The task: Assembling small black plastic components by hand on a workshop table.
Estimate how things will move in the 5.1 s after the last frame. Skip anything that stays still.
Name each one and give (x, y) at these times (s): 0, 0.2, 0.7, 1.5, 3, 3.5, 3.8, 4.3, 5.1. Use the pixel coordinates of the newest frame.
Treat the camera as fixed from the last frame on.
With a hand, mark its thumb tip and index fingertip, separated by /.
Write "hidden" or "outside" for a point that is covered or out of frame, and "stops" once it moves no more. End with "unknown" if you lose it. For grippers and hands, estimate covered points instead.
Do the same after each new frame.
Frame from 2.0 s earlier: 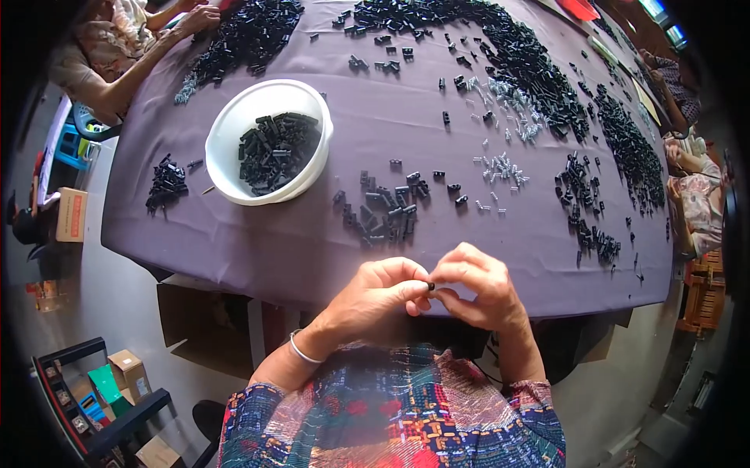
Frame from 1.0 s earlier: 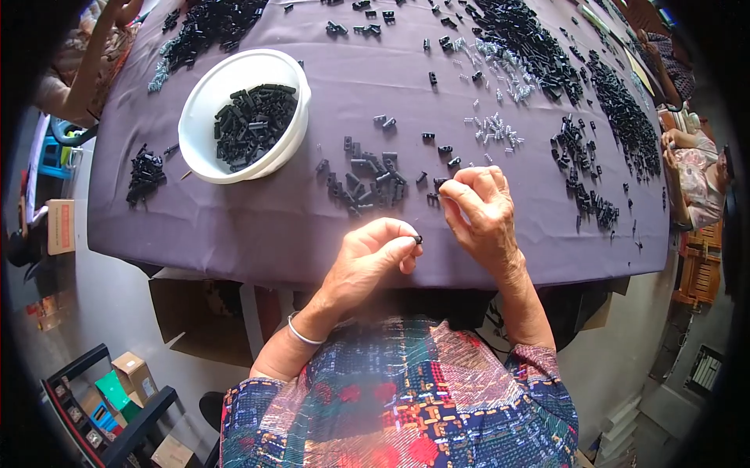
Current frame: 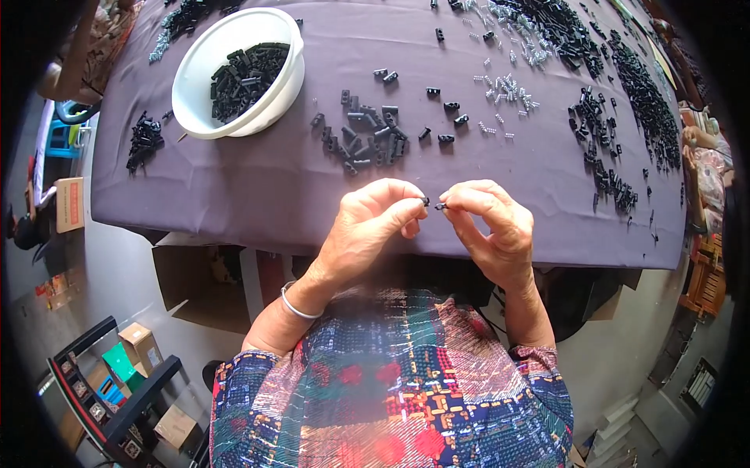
black plastic barrel: (425, 201) (428, 206) (432, 211) (425, 203) (445, 201) (445, 201) (448, 203) (451, 209) hidden
black plastic plunger: (441, 206) (439, 206) (438, 211) (427, 203) hidden hidden hidden (457, 203) hidden
left hand: (416, 204)/(422, 201) (418, 207)/(424, 205) (425, 212)/(427, 209) (419, 204)/(423, 203) (433, 203)/(439, 205) (438, 206)/(439, 207) (444, 208)/(443, 209) (439, 205)/(436, 197) (374, 180)/(370, 171)
right hand: (450, 210)/(452, 200) (451, 214)/(451, 202) (451, 220)/(448, 209) (438, 211)/(436, 204) (432, 220)/(450, 188) (433, 222)/(448, 190) (438, 223)/(450, 194) (448, 214)/(463, 197) (459, 199)/(465, 175)

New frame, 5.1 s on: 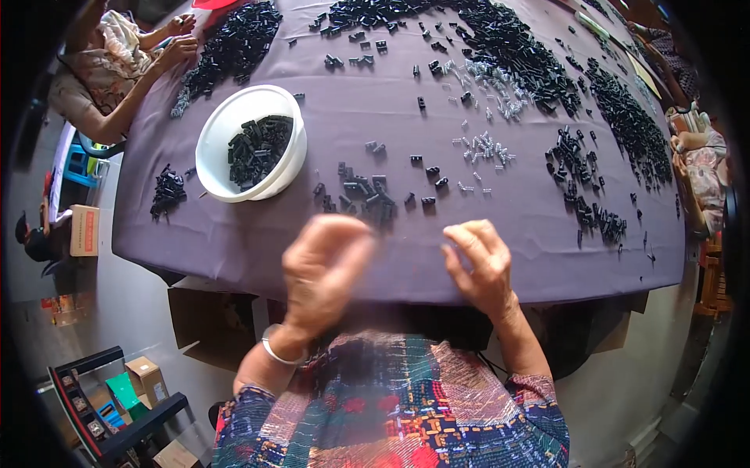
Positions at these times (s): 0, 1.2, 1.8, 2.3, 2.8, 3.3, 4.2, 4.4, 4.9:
black plastic barrel: (428, 201) hidden (415, 244) (422, 259) (412, 260) (421, 266) (425, 261) stops
black plastic plunger: (409, 200) (409, 200) (409, 200) (409, 200) (409, 200) (410, 196) (443, 255) (438, 256) (432, 258)
left hand: (366, 239)/(362, 231) (403, 233)/(408, 227) (411, 252)/(412, 240) (416, 266)/(415, 254) (403, 261)/(413, 260) (410, 268)/(419, 266) (417, 265)/(422, 260) stops
right hand: (444, 251)/(447, 229) (461, 231)/(466, 221) (466, 223)/(467, 219) (439, 265)/(444, 263) (447, 241)/(442, 224) (426, 200)/(419, 192) (448, 257)/(451, 247) (446, 263)/(448, 250) (442, 264)/(443, 252)

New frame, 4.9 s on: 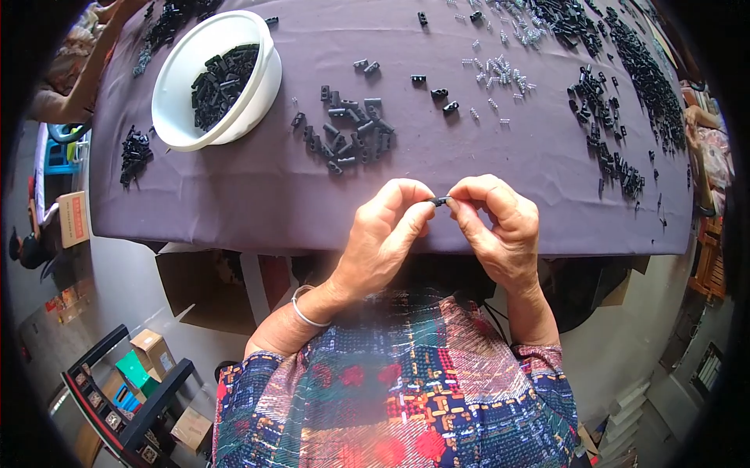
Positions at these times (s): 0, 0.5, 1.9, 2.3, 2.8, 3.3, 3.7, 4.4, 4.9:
black plastic barrel: (435, 201) (437, 200) hidden (448, 195) (442, 205) (445, 200) (394, 179) hidden hidden
left hand: (429, 208)/(429, 201) (429, 207)/(430, 196) (438, 196)/(443, 195) (440, 199)/(441, 200) (432, 194)/(438, 199) (429, 189)/(434, 195) (382, 186)/(379, 173) (221, 88)/(208, 80) (367, 183)/(366, 172)
right hand: (453, 207)/(455, 193) (449, 203)/(451, 195) (440, 215)/(450, 180) (439, 214)/(452, 184) (440, 208)/(457, 195) (436, 198)/(457, 196) (449, 190)/(453, 161) (380, 77)/(374, 69) (436, 154)/(426, 141)

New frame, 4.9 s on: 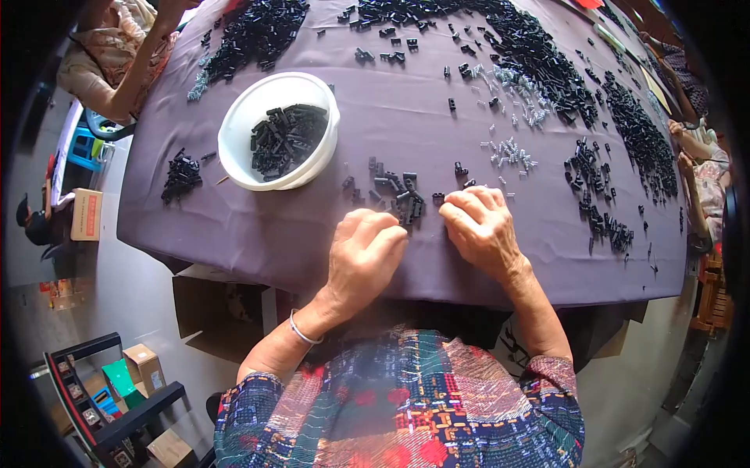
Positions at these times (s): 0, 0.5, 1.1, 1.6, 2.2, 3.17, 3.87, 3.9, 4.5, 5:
black plastic barrel: (469, 184) (469, 184) (459, 206) (449, 226) (434, 251) (446, 281) (427, 248) (428, 249) (438, 252) (449, 257)
black plastic plunger: (438, 197) (438, 197) (438, 197) (438, 197) (438, 197) (438, 197) (439, 196) (439, 197) (457, 249) (455, 256)
left hand: (397, 242)/(398, 232) (412, 190)/(412, 182) (460, 187)/(463, 179) (438, 234)/(439, 222) (428, 257)/(422, 233) (434, 279)/(443, 271) (420, 253)/(426, 251) (420, 253)/(426, 250) (432, 256)/(436, 253) (443, 262)/(444, 259)
right hand: (454, 222)/(447, 210) (499, 198)/(501, 189) (506, 193)/(510, 186) (478, 191)/(485, 190) (450, 254)/(450, 249) (452, 282)/(451, 273) (449, 197)/(449, 187) (448, 197)/(449, 187) (466, 248)/(464, 241) (463, 260)/(463, 254)

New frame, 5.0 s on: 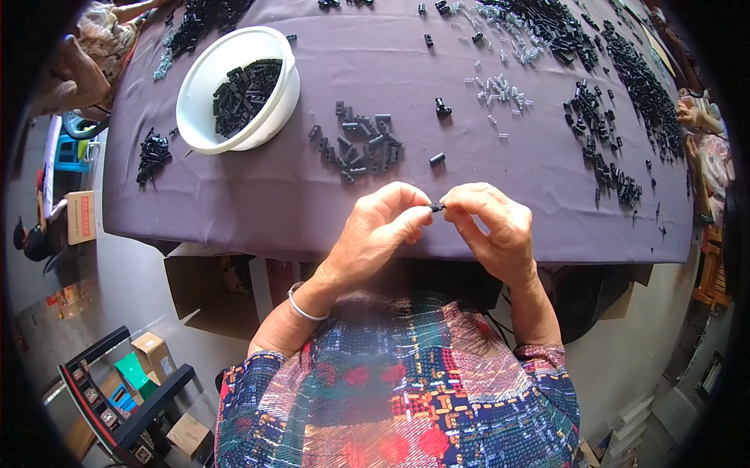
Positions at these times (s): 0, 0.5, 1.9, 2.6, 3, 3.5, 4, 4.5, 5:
left hand: (428, 213)/(430, 209) (427, 215)/(428, 211) (434, 204)/(444, 203) (437, 204)/(439, 203) (424, 198)/(432, 195) (436, 212)/(441, 209) (234, 99)/(226, 88) (312, 174)/(301, 162) (323, 185)/(310, 167)
right hand: (452, 211)/(450, 203) (448, 214)/(448, 207) (436, 218)/(444, 192) (432, 220)/(446, 191) (431, 213)/(452, 207) (430, 216)/(447, 207) (444, 206)/(444, 187) stops

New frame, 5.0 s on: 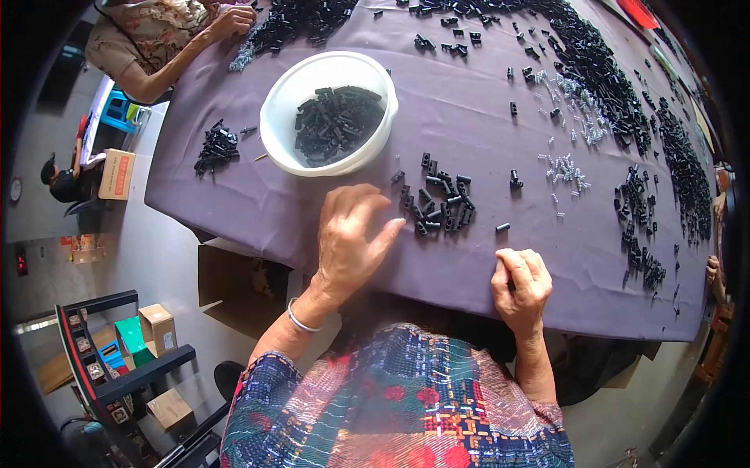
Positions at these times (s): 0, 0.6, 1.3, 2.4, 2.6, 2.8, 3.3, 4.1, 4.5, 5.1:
small metal spring: (560, 215) (560, 215) (560, 215) hidden hidden hidden hidden (544, 188) (542, 220) (528, 232)
left hand: (391, 223)/(383, 204) (415, 223)/(407, 193) (464, 223)/(471, 186) (461, 212)/(466, 181) (464, 222)/(466, 211) (465, 224)/(467, 219) (458, 230)/(464, 223) (449, 226)/(459, 220) (456, 219)/(462, 212) (484, 232)/(491, 220)
right hand: (500, 263)/(502, 252) (499, 256)/(502, 246) (490, 260)/(494, 252) (517, 214)/(518, 200) (526, 213)/(526, 197) (520, 202)/(521, 190) (551, 220)/(554, 210) (549, 196)/(556, 194) (539, 223)/(543, 220) (524, 238)/(529, 230)

